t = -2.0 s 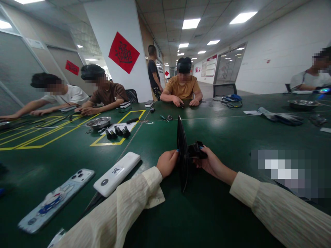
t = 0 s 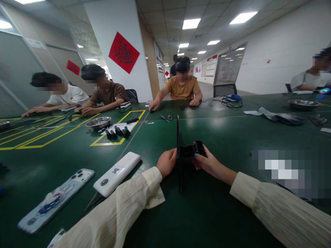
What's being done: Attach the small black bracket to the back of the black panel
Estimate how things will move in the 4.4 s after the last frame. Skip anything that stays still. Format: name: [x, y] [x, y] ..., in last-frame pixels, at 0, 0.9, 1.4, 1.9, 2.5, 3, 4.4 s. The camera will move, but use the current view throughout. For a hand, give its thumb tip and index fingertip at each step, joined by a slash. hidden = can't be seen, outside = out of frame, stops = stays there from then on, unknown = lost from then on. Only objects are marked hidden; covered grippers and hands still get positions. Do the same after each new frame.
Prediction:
glossy black panel: [179, 154] [177, 157] [179, 159] [182, 163] [174, 167] [170, 173] [177, 153]
small black bracket: [194, 150] [197, 150] [200, 151] [202, 150] [189, 150] [180, 154] [179, 137]
right hand: [195, 156]/[194, 145] [194, 157]/[198, 140] [195, 157]/[199, 143] [196, 157]/[199, 143] [182, 161]/[184, 142] [175, 171]/[178, 146] [158, 174]/[156, 155]

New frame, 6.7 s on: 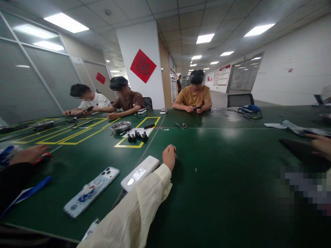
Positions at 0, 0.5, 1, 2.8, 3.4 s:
glossy black panel: hidden [306, 150] [306, 150] [286, 140] [211, 158]
small black bracket: hidden hidden [254, 126] [177, 157] [177, 157]

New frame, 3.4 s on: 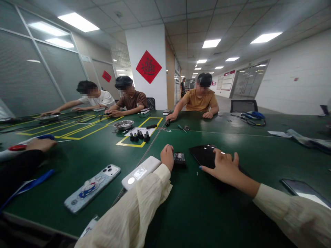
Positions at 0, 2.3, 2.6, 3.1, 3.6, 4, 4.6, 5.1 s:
glossy black panel: [215, 163] [214, 183] stops
small black bracket: [179, 159] [179, 159] [179, 159] [179, 159] [176, 159] [177, 162] [216, 157] [219, 161]
left hand: [170, 147]/[172, 152] [169, 148]/[172, 151] [171, 146]/[173, 151] [170, 145]/[173, 151] [168, 143]/[170, 147] [162, 142]/[164, 146] [167, 143]/[170, 148] [169, 143]/[171, 148]
right hand: [203, 164]/[215, 151] [262, 153]/[258, 156] [226, 161]/[221, 160] [223, 158]/[214, 151] [181, 169]/[176, 162] [180, 172]/[175, 164] [217, 151]/[212, 141] [218, 156]/[213, 151]

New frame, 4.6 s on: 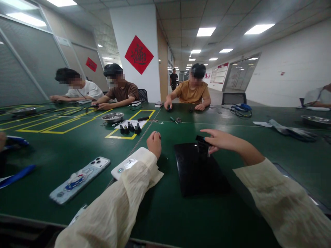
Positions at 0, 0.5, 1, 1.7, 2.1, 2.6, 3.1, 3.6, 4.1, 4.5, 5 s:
glossy black panel: [200, 168] [200, 168] [200, 168] [200, 168] [200, 168] [200, 168] [200, 168] [200, 168] [198, 160] [200, 153] [200, 153]
small black bracket: [203, 145] [206, 148] [203, 149] [201, 149] [201, 149] hidden hidden hidden [208, 146] [215, 150] hidden
left hand: [157, 134]/[160, 139] [158, 134]/[161, 139] [159, 135]/[161, 139] [161, 136]/[163, 140] [165, 137]/[166, 143] [185, 141]/[190, 150] [185, 140]/[187, 150] [174, 141]/[171, 147] [163, 136]/[163, 142] [175, 142]/[177, 148] [187, 148]/[186, 154]
right hand: [204, 140]/[200, 131] [204, 144]/[200, 140] [201, 150]/[199, 142] [210, 145]/[216, 150] [213, 145]/[216, 151] [190, 134]/[192, 137] [185, 141]/[187, 142] [191, 145]/[198, 142] [204, 139]/[201, 141] [213, 144]/[207, 144] [210, 147]/[200, 148]

